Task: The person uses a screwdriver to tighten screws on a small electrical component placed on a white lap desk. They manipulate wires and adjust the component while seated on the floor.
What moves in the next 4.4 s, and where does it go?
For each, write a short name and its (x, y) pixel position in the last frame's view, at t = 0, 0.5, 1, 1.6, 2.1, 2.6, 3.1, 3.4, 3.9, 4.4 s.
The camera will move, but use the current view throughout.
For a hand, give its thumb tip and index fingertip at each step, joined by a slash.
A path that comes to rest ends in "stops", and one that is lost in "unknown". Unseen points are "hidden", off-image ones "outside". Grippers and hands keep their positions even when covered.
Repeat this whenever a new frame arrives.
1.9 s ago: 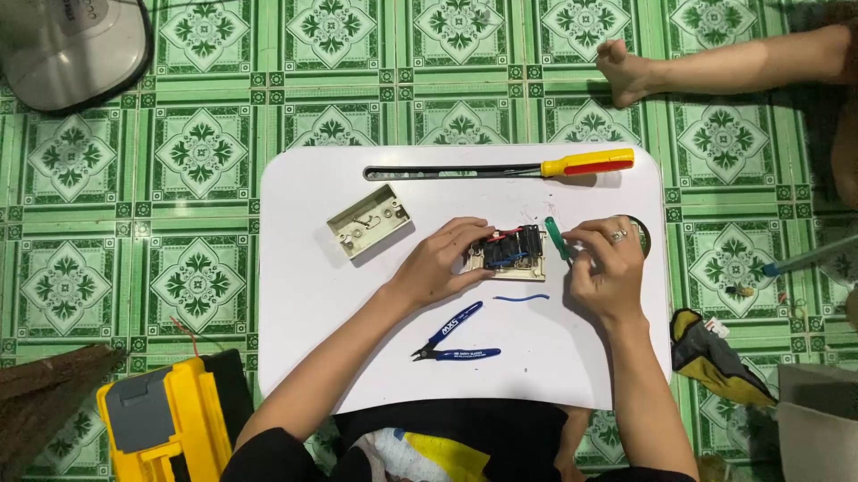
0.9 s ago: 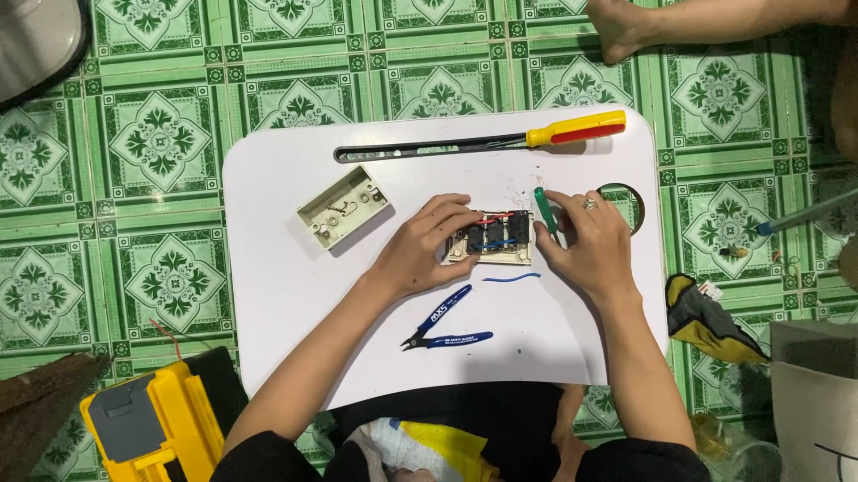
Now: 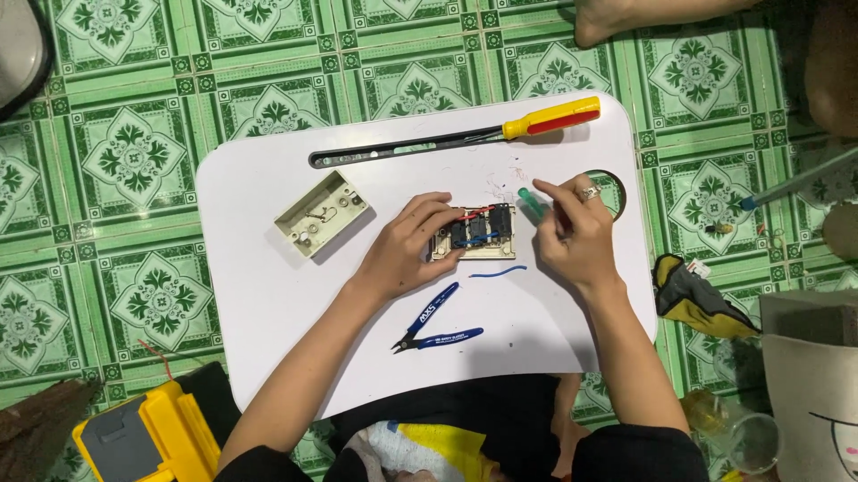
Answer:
small green screwdriver: (535, 208) (527, 227) (557, 209) (555, 205) (567, 206) (567, 198) (559, 202) (558, 207) (576, 201) (521, 236)
left hand: (461, 249)/(465, 215) (465, 249)/(469, 214) (467, 251)/(471, 213) (461, 247)/(464, 211) (459, 243)/(456, 210) (463, 253)/(449, 206) (314, 220)/(322, 219) (310, 220)/(319, 223) (400, 244)/(411, 239) (433, 247)/(435, 248)
right hand: (552, 210)/(537, 185) (517, 233)/(513, 202) (550, 210)/(546, 181) (547, 206)/(569, 190) (568, 206)/(579, 190) (562, 204)/(576, 179) (550, 203)/(554, 175) (549, 206)/(551, 178) (565, 193)/(603, 175) (508, 245)/(522, 239)

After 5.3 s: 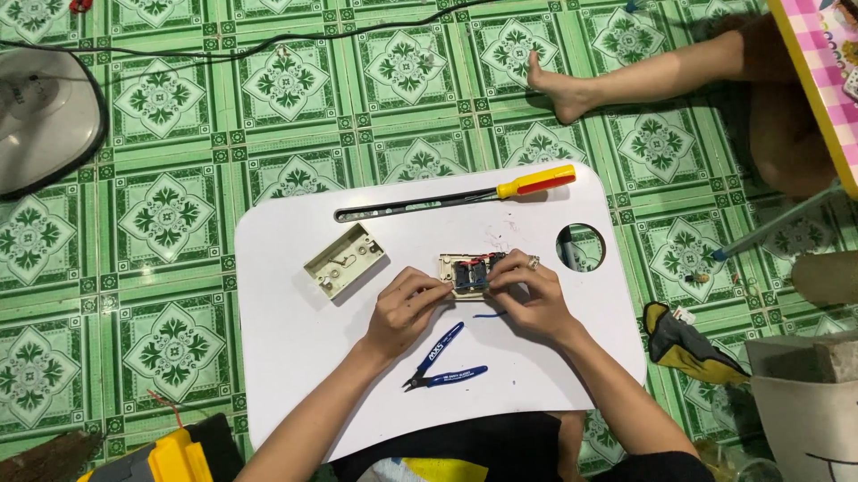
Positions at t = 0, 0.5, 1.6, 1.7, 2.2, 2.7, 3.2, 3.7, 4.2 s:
small green screwdriver: (499, 289) (502, 292) (521, 221) (495, 221) (479, 237) stops
large yellow and red screwdriver: (511, 189) (511, 189) (511, 189) (511, 189) (513, 186) (612, 207) (541, 241) stops
left hand: (449, 290)/(458, 287) (448, 286)/(461, 286) (446, 284)/(447, 280) (446, 282)/(447, 278) (443, 285)/(446, 278) (441, 287)/(444, 279) (452, 262)/(455, 263) (453, 254)/(458, 253) (460, 257)/(463, 253)
right hand: (485, 286)/(487, 287) (488, 294)/(488, 286) (509, 221)/(527, 213) (494, 229)/(499, 215) (529, 201)/(516, 169) (654, 202)/(649, 182) (595, 239)/(576, 223) (588, 230)/(569, 218) (591, 230)/(566, 215)

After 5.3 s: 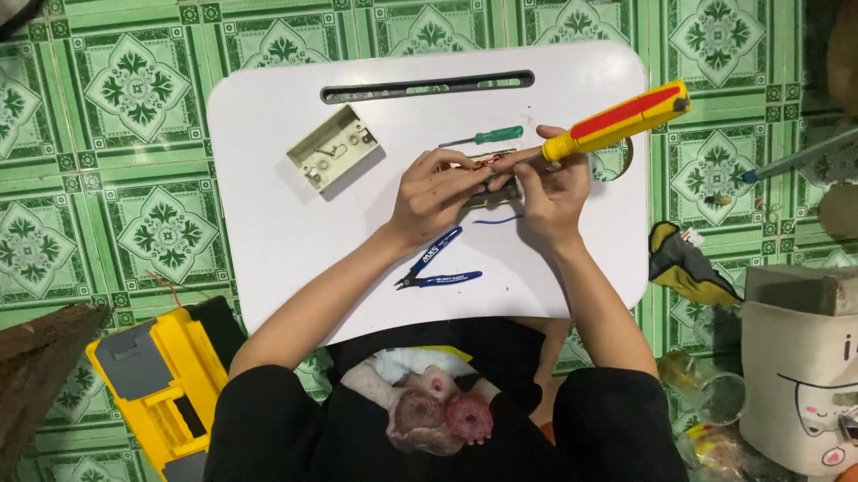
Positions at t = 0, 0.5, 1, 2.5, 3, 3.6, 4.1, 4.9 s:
large yellow and red screwdriver: (576, 139) (577, 154) (554, 156) (536, 162) (525, 169) (526, 170) (530, 180) (531, 166)
beige socket plate with wired black modules: (485, 178) (481, 179) (477, 175) (498, 158) stops
left hand: (482, 182)/(492, 169) (499, 210)/(491, 151) (469, 219)/(473, 165) (480, 176)/(487, 154) stops
right hand: (519, 164)/(537, 134) (514, 170)/(543, 142) (509, 179)/(530, 141) (495, 168)/(520, 149) (496, 177)/(497, 165) (497, 175)/(500, 163) (503, 179)/(499, 169) (498, 171)/(499, 163)

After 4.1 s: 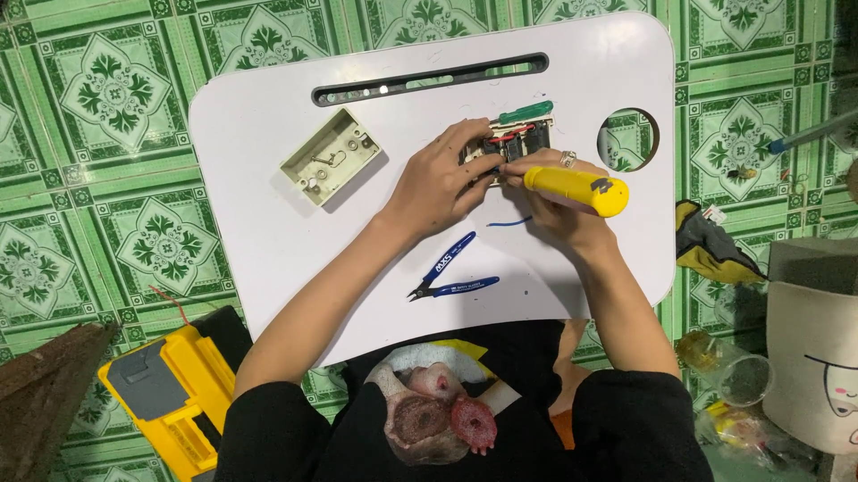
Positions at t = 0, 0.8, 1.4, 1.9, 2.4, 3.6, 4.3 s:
large yellow and red screwdriver: (550, 182) (549, 166) (537, 176) (542, 166) (537, 177) (543, 165) (544, 180)

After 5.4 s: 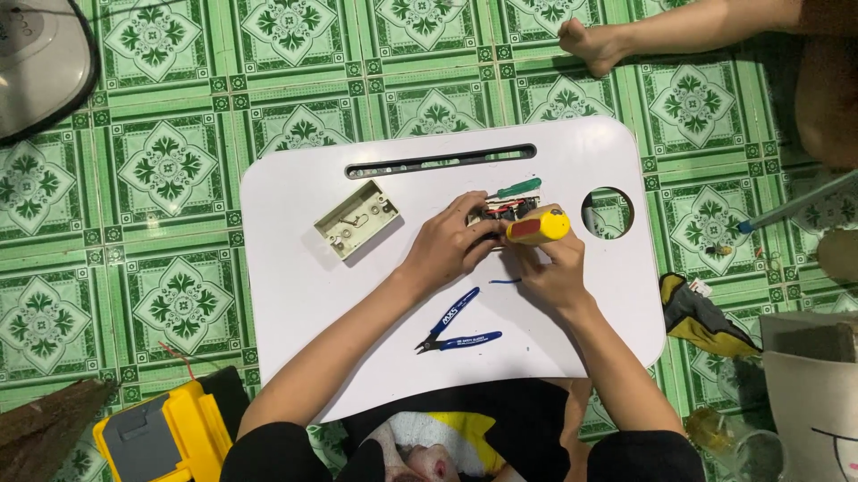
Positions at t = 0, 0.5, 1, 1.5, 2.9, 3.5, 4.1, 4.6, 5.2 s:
large yellow and red screwdriver: (523, 232) (528, 236) (531, 239) (524, 232) (519, 239) (534, 230) (596, 193) (552, 224) (551, 225)
beige socket plate with wired black modules: (505, 221) (503, 222) (503, 222) (503, 222) (504, 221) (503, 222) (503, 226) (496, 227) (487, 233)
left hand: (493, 243)/(494, 230) (494, 253)/(496, 228) (495, 254)/(495, 228) (492, 253)/(495, 228) (493, 253)/(491, 229) (494, 254)/(494, 228) (495, 254)/(491, 231) (496, 250)/(500, 211) (441, 222)/(452, 220)
right hand: (505, 236)/(501, 228) (509, 237)/(510, 227) (509, 238)/(506, 232) (505, 235)/(508, 234) (503, 238)/(503, 237) (505, 234)/(513, 231) (583, 231)/(588, 225) (557, 260)/(566, 250) (366, 230)/(364, 234)

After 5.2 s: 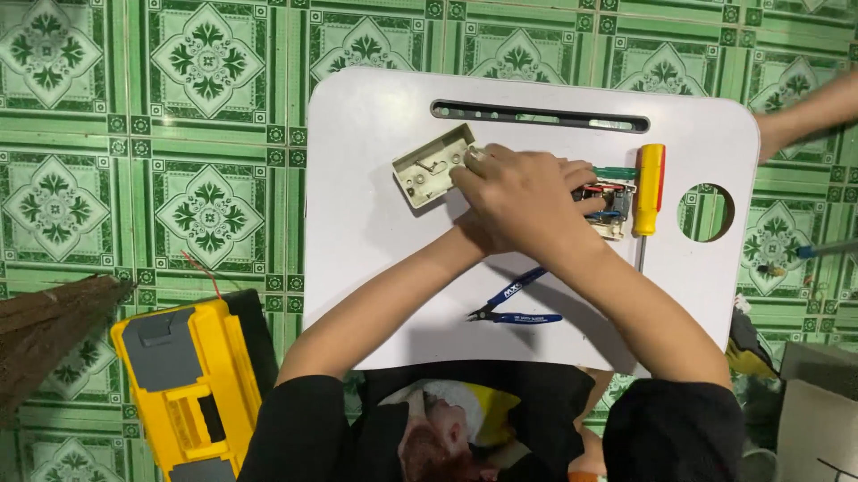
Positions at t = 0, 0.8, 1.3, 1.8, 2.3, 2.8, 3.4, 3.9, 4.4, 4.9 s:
beige socket plate with wired black modules: (590, 209) (596, 208) (596, 204) (591, 208) (603, 195) (597, 201) (598, 231) (599, 233) (596, 229) (596, 226)
left hand: (540, 186)/(549, 185) (601, 220)/(600, 197) (587, 223)/(608, 200) (587, 225)/(601, 202) (583, 192)/(599, 179) (581, 198)/(595, 192) (583, 245)/(605, 215) (589, 245)/(609, 209) (592, 239)/(607, 202) (593, 235)/(605, 199)
right hand: (462, 179)/(458, 182) (473, 183)/(466, 158) (644, 243)/(642, 245) (634, 246)/(635, 248) (614, 263)/(611, 267) (583, 254)/(581, 256) (674, 242)/(669, 238) (614, 241)/(620, 218) (597, 231)/(602, 211) (616, 236)/(631, 223)

